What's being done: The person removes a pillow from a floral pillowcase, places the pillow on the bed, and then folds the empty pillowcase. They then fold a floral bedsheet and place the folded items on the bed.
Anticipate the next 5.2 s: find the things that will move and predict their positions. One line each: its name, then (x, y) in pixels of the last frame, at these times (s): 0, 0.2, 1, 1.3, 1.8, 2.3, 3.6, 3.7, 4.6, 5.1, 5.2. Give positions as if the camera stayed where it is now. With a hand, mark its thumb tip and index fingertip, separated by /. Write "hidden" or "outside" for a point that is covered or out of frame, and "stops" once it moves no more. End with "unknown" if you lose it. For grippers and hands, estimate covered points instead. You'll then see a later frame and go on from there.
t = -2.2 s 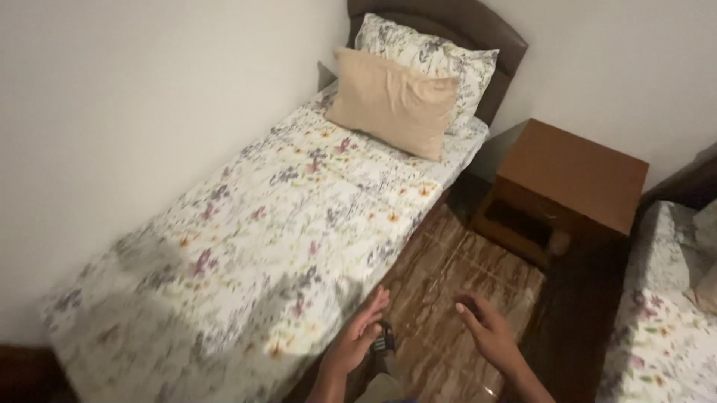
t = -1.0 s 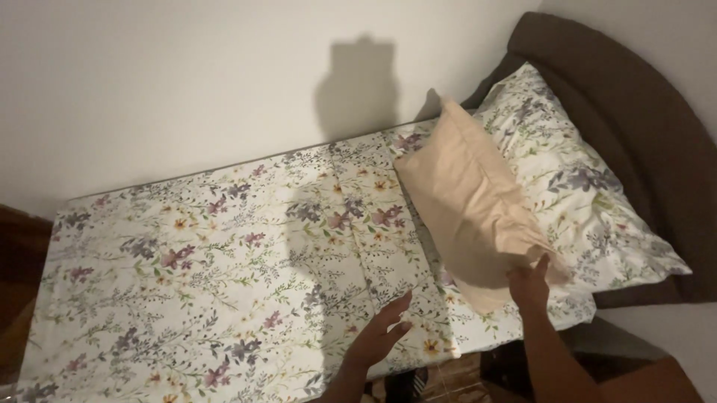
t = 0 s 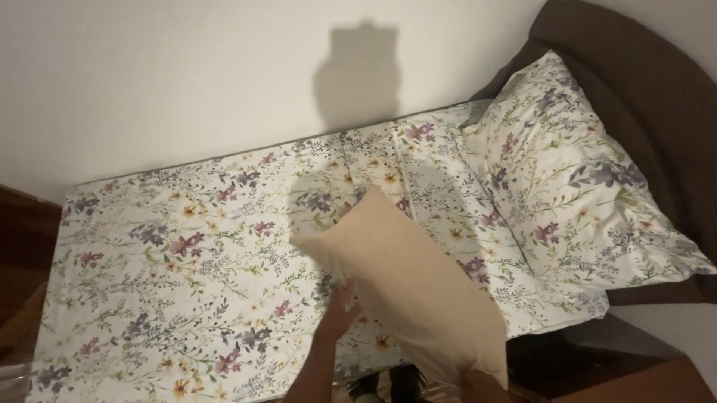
beige pillowcase: (423, 271) (409, 286) (387, 290) (377, 291) (375, 300) (367, 300) (347, 237) (353, 249) (397, 357) (333, 232) (337, 236)
white pillow: hidden hidden hidden hidden hidden hidden (293, 237) (305, 244) (353, 273) (376, 227) (371, 241)
left hand: (363, 304)/(353, 278) (367, 304)/(360, 282) (380, 347)/(376, 322) (366, 349)/(359, 324) (336, 291)/(322, 261) (359, 258)/(348, 237) (326, 278)/(340, 280) (301, 262)/(313, 260) (314, 267)/(317, 243) (370, 337)/(372, 328) (361, 347)/(363, 339)

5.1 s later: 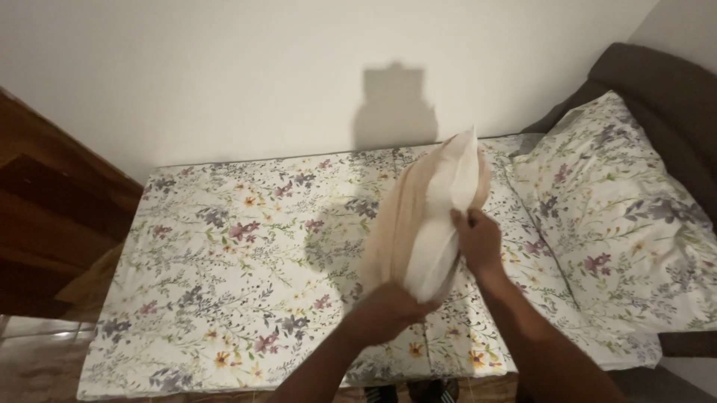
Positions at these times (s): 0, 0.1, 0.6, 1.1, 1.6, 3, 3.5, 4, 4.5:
beige pillowcase: (398, 224) (399, 230) (437, 238) (406, 309) (403, 258) (386, 326) (410, 365) (431, 287) (407, 286)
white pillow: (446, 218) (437, 233) (394, 262) (357, 315) (366, 330) (445, 223) (445, 258) (381, 265) (330, 322)
left hand: (433, 313)/(434, 308) (418, 327)/(418, 322) (385, 269)/(385, 230) (379, 281)/(371, 225) (314, 288)/(341, 272) (386, 280)/(392, 241) (368, 321)/(378, 304) (343, 310)/(345, 269) (332, 313)/(309, 254)
right hand: (456, 213)/(453, 227) (465, 205)/(463, 220) (396, 269)/(402, 262) (395, 240)/(398, 235) (416, 261)/(423, 266) (460, 203)/(461, 192) (486, 198)/(490, 190) (392, 275)/(390, 258) (366, 273)/(367, 273)

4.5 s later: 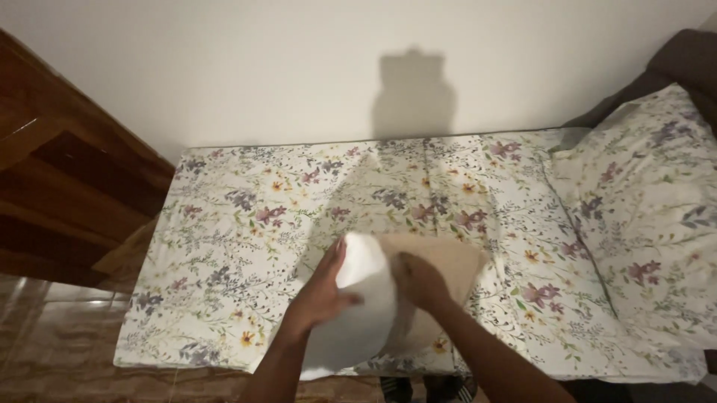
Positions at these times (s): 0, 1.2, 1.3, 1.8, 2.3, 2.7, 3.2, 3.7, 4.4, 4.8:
beige pillowcase: (439, 280) (501, 278) (504, 286) (514, 298) (470, 230) (462, 254) (569, 270) (702, 246) stops
white pillow: (353, 308) (341, 284) (337, 286) (330, 296) (317, 290) stops
floral pillowcase: (644, 218) (644, 218) (644, 218) (644, 218) (644, 218) (644, 218) (644, 218) (689, 212) (574, 241) (548, 253)
left hand: (367, 303)/(344, 241) (194, 308)/(184, 290) (200, 299)/(182, 278) (304, 300)/(301, 282) (456, 291)/(454, 248) (448, 280)/(475, 263) (463, 231)/(467, 222) (458, 265)/(461, 263) (562, 300)/(544, 267) (533, 329)/(541, 317)
right hand: (398, 264)/(398, 263) (559, 271)/(566, 279) (573, 273)/(584, 278) (566, 253)/(563, 260) (533, 235)/(525, 236) (461, 300)/(454, 291) (554, 280)/(556, 271) outside (551, 351)/(550, 356) (537, 259)/(559, 235)

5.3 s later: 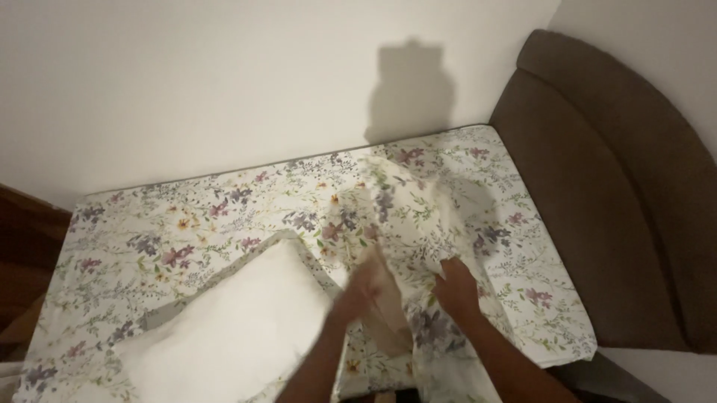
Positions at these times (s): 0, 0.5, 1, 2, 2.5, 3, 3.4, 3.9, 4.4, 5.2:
floral pillowcase: (431, 269) (366, 252) (343, 277) (322, 302) (325, 300) (314, 312) (321, 317) (280, 342) (286, 340) (273, 374)
white pillow: hidden hidden hidden (304, 232) (287, 263) (263, 294) (261, 310) (227, 285) (203, 339) (148, 374)
left hand: (373, 283)/(366, 272) (333, 220)/(343, 178) (294, 297)/(312, 276) (279, 271)/(297, 239) (279, 316)/(291, 298) (249, 289)/(242, 237) (240, 320)/(254, 279) (232, 301)/(236, 259) (220, 299)/(233, 277) (221, 330)/(217, 270)
right hand: (436, 276)/(442, 265) (378, 309)/(387, 312) (368, 260)/(378, 229) (321, 258)/(315, 244) (317, 213)/(324, 214) (290, 264)/(291, 261) (317, 197)/(327, 178) (277, 224)/(284, 222) (285, 241)/(289, 239) (269, 305)/(273, 303)

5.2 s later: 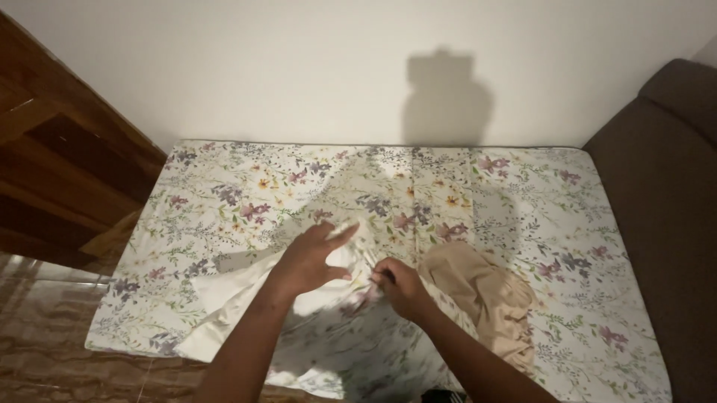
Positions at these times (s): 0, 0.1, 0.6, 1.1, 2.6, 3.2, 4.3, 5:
floral pillowcase: (364, 336) (362, 337) (367, 333) (450, 305) (469, 306) (458, 276) (418, 329) (430, 332)
white pillow: (286, 302) (283, 304) (275, 327) (309, 318) (302, 313) (322, 267) (319, 380) (315, 377)
left hand: (349, 281)/(355, 225) (340, 282)/(352, 237) (315, 294)/(334, 265) (289, 303)/(311, 279) (270, 301)/(289, 271) (316, 309)/(316, 272) (323, 340)/(335, 295) (315, 351)/(336, 312)
right hand: (378, 270)/(378, 270) (385, 270)/(383, 263) (426, 279)/(425, 282) (514, 258)/(511, 262) (628, 283)/(633, 288) (616, 314)/(611, 326) (437, 288)/(437, 270) (495, 282)/(487, 283)

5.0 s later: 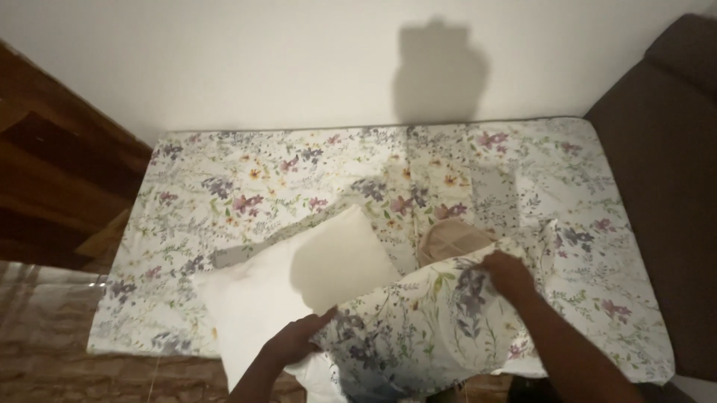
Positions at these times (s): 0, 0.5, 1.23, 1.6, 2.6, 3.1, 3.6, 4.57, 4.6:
floral pillowcase: (431, 319) (408, 319) (441, 316) (460, 296) (425, 296) (450, 304) (458, 292) (446, 303) (446, 304)
white pillow: (317, 375) (294, 376) (299, 355) (306, 312) (326, 352) (335, 352) (334, 323) (322, 320) (322, 321)
left hand: (316, 348)/(334, 307) (288, 334)/(322, 315) (294, 334)/(309, 300) (270, 285)/(307, 261) (331, 312)/(326, 277) (353, 333)/(365, 309) (326, 323)/(338, 313) (365, 320)/(377, 266) (363, 320)/(378, 271)
right hand: (495, 266)/(487, 266) (469, 274)/(460, 264) (579, 260)/(579, 277) (622, 234)/(621, 235) (418, 311)/(417, 285) (420, 273)/(419, 259) (491, 243)/(483, 244) (491, 265)/(487, 267) (500, 261)/(495, 265)

